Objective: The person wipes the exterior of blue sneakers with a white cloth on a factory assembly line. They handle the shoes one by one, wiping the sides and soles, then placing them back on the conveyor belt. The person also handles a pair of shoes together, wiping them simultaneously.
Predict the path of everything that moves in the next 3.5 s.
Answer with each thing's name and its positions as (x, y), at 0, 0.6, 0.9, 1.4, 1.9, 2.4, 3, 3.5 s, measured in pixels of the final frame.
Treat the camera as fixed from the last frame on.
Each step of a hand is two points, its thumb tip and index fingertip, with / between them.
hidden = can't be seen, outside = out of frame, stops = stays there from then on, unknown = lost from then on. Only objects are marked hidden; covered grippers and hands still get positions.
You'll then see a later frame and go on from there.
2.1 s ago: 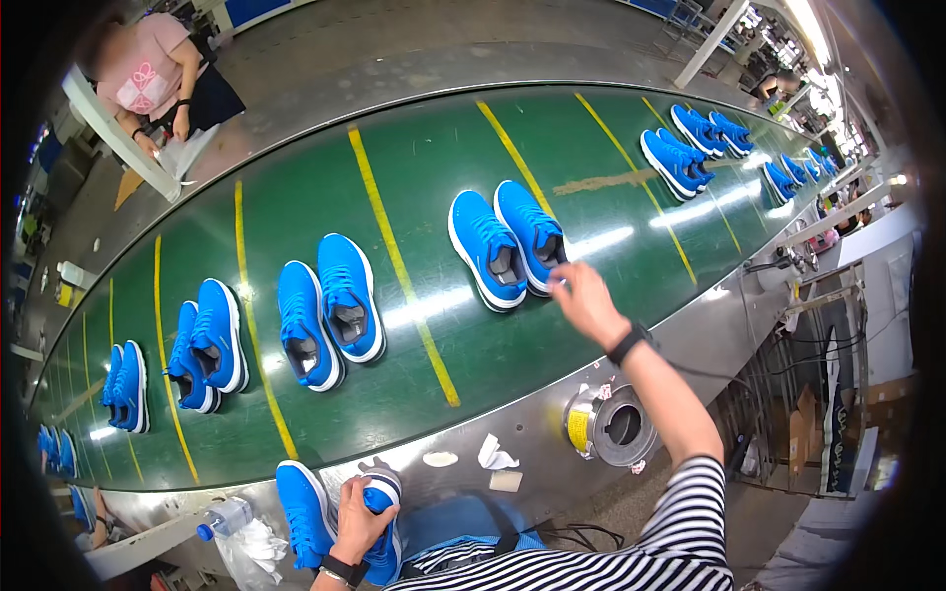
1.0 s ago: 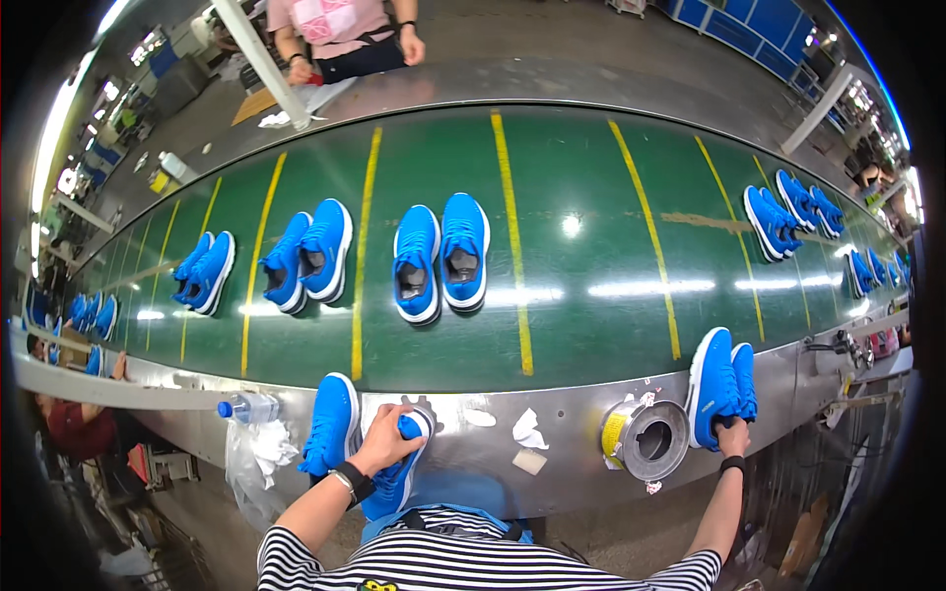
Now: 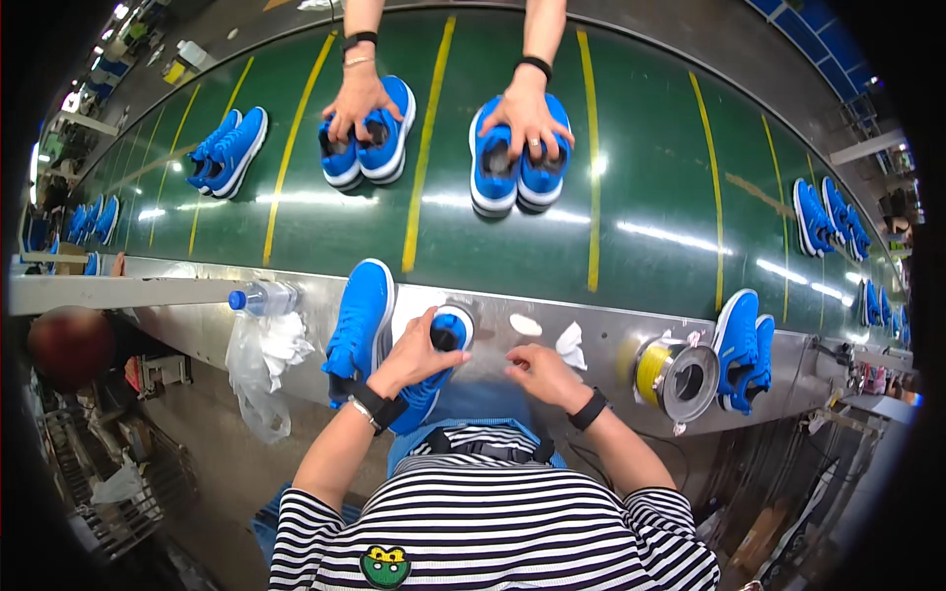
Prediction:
blue sneaker: (433, 366) (454, 389) (453, 394) (445, 388) (438, 388) (438, 389) (431, 385) (451, 367)
left hand: (466, 359)/(432, 306) (448, 386)/(447, 331) (452, 407)/(448, 348) (445, 418)/(444, 354) (434, 403)/(450, 353) (430, 402)/(447, 352) (422, 396)/(443, 347) (449, 361)/(462, 316)
right hand: (508, 371)/(510, 359) (497, 360)/(489, 345) (493, 362)/(489, 359) (476, 362)/(480, 362) (472, 375)/(472, 365) (470, 381)/(470, 365) (463, 380)/(462, 359) (568, 342)/(571, 334)

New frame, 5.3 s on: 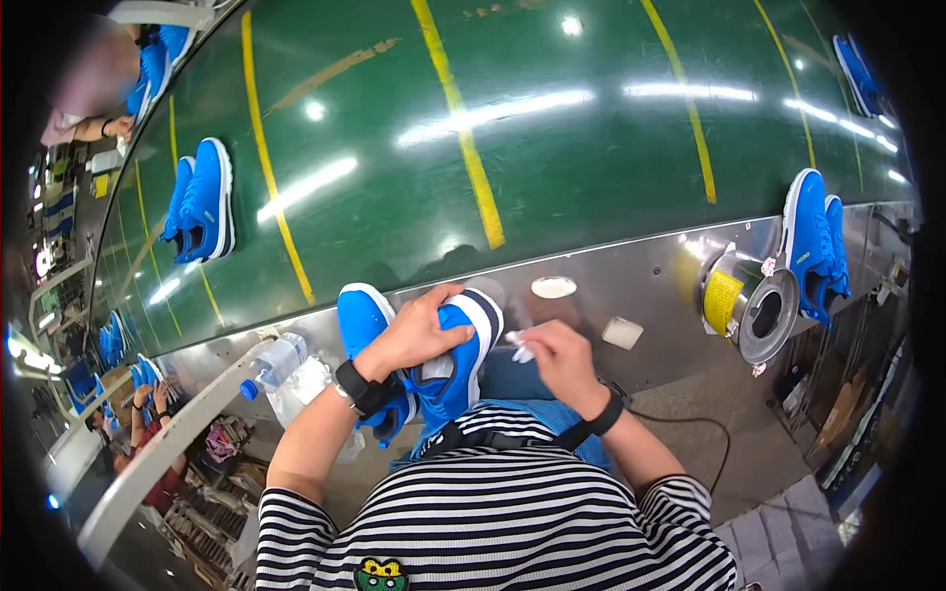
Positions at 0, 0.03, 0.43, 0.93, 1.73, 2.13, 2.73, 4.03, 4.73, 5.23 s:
blue sneaker: (455, 355) (458, 353) (499, 344) (462, 379) stops
small crumpled white rag: (520, 346) (535, 337) (632, 267) (617, 289) stops
white wiping cloth: hidden hidden hidden (337, 352) (296, 435) (320, 423) (314, 452) (314, 370) (333, 382) (542, 367)
clear plastic bottle with blue cap: (276, 363) (276, 363) (276, 363) (276, 363) (276, 363) (276, 363) (276, 363) (257, 365) (266, 355) (276, 348)
left hand: (472, 331)/(460, 290) (475, 328)/(461, 288) (500, 356)/(478, 321) (325, 348)/(323, 342) (283, 426)/(290, 424) (309, 434)/(316, 433) (307, 455)/(309, 447) (292, 364)/(270, 358) (283, 354)/(255, 343) (296, 360)/(258, 345)
right hand: (534, 332)/(529, 327) (551, 328)/(547, 322) (655, 263)/(654, 249) (555, 346)/(551, 339) (300, 457)/(274, 442) (321, 401)/(322, 389) (320, 460)/(322, 452) (322, 381)/(311, 364) (333, 387)/(326, 362) (543, 363)/(549, 348)

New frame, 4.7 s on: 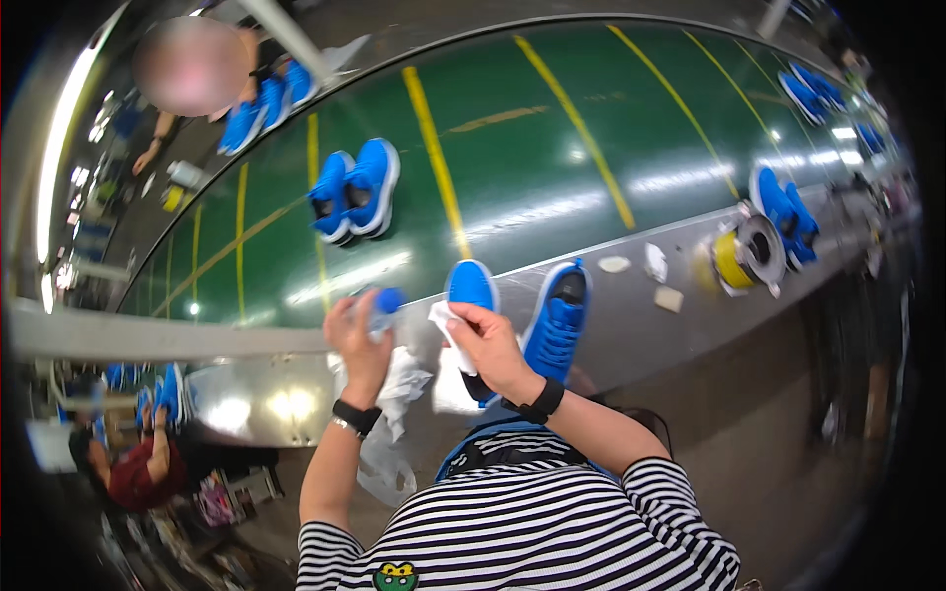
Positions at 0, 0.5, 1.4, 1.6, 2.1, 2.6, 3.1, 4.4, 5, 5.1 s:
white wiping cloth: (448, 328) (617, 325) (577, 276) (583, 282) (584, 282) (581, 278) (591, 290) (590, 304) (583, 293) (579, 289)
clear plastic bottle with blue cap: (372, 315) (364, 336) stops
left hand: (382, 329)/(368, 296) (374, 366)/(333, 352) (544, 295)/(539, 280) (548, 299)/(545, 281) (547, 305)/(545, 283) unknown
right hand: (450, 328)/(443, 310) (617, 321)/(618, 309) (587, 290)/(580, 274) (585, 293)/(576, 277) (587, 293)/(574, 280) (583, 289)/(572, 276) (581, 291)/(581, 286) (580, 296)/(586, 290) (571, 288)/(574, 285) (567, 285)/(569, 283)

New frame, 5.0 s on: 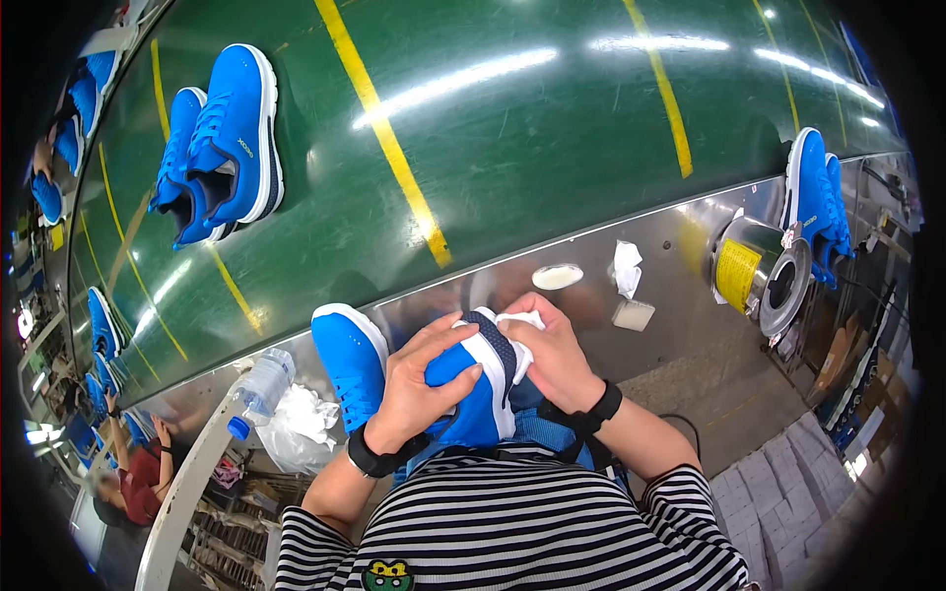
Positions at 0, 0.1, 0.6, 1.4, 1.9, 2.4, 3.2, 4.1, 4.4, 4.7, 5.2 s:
blue sneaker: (475, 378) (474, 378) (464, 383) (458, 428) (460, 436) (460, 339) (472, 371) stops
white wiping cloth: (520, 334) (514, 328) (528, 365) (519, 407) (498, 410) (574, 370) (348, 403) (332, 391) (323, 397) (446, 376) (570, 306)
clear plastic bottle with blue cap: (262, 390) (262, 390) (262, 390) (262, 390) (262, 390) (262, 390) (256, 384) (199, 401) (202, 403) (232, 376) (257, 394)
left hand: (476, 369)/(473, 328) (476, 370)/(472, 329) (467, 400)/(462, 352) (471, 453)/(428, 396) (474, 467)/(441, 416) (486, 289)/(449, 254) (280, 373)/(228, 371) (242, 402)/(252, 380) (242, 402)/(243, 383) (250, 375)/(205, 374) (322, 419)/(276, 403)
right hand: (503, 326)/(507, 317) (497, 320)/(501, 313) (515, 360)/(513, 347) (488, 412)/(492, 404) (476, 424)/(475, 416) (566, 354)/(560, 339) (334, 409)/(328, 396) (300, 381)/(300, 369) (294, 387)/(291, 378) (426, 371)/(415, 351) (559, 292)/(557, 284)

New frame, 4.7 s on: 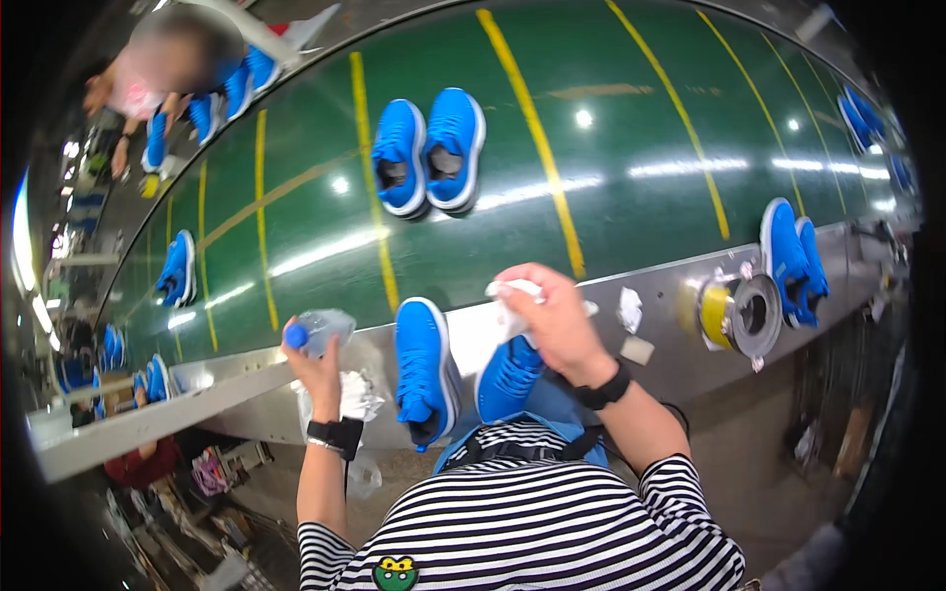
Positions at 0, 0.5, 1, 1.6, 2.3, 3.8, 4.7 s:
blue sneaker: (510, 377) (510, 377) (496, 361) (476, 374) (463, 390) (452, 402) (443, 401)
white wiping cloth: (513, 300) (590, 327) (569, 327) (532, 350) (509, 362) (489, 372) (499, 384)
clear plastic bottle with blue cap: (319, 331) (314, 364) stops
left hand: (335, 336)/(296, 320) (383, 385)/(347, 364) (509, 347)/(511, 298) (481, 384)/(477, 329) (465, 400)/(456, 344) (451, 421)/(443, 366) (443, 417)/(431, 364)
right hand: (504, 289)/(498, 283) (582, 313)/(582, 311) (561, 316)/(558, 314) (512, 351)/(514, 349) (489, 367)/(491, 362) (467, 380)/(469, 372) (478, 387)/(478, 385)

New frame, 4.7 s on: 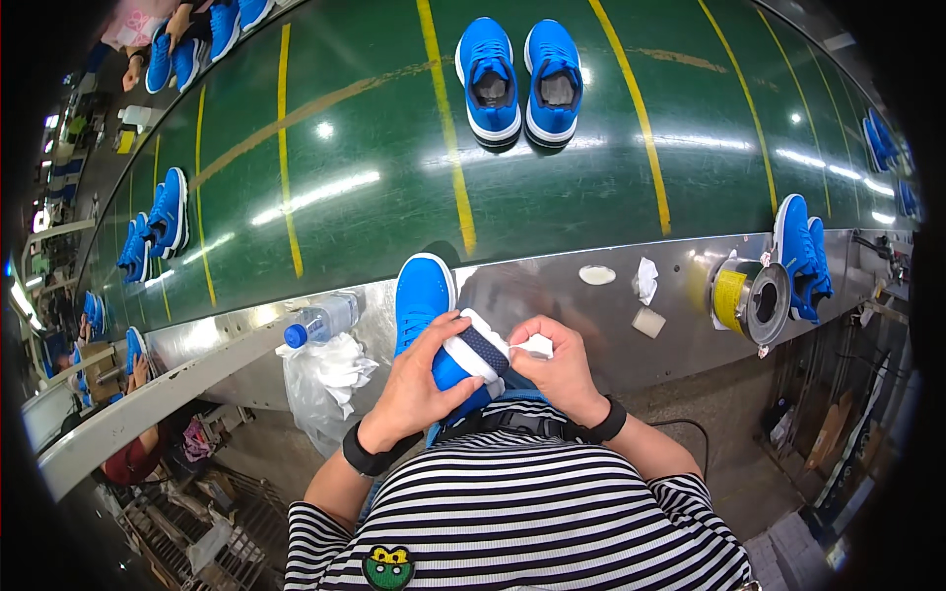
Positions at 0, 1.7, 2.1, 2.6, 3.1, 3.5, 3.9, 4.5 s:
blue sneaker: (470, 363) (453, 373) (450, 379) (468, 350) (463, 362) (467, 356) (452, 348) (455, 358)
blue sneaker: (424, 310) (424, 310) (424, 310) (424, 310) (394, 326) (398, 323) (394, 319) (390, 359)
white wiping cloth: (535, 347) (517, 350) (512, 350) (574, 352) (526, 313) (541, 297) (546, 332) (552, 386)
left hand: (477, 383)/(467, 324) (461, 392)/(447, 332) (457, 399)/(446, 339) (484, 306)/(458, 281) (392, 389)/(362, 363) (395, 382)/(354, 359) (425, 403)/(418, 383) (481, 426)/(468, 381)
right hand: (512, 350)/(512, 348) (489, 360)/(492, 352) (486, 362)/(486, 352) (550, 348)/(550, 342) (503, 357)/(487, 353) (512, 338)/(509, 332) (484, 390)/(497, 379) (528, 399)/(524, 390)

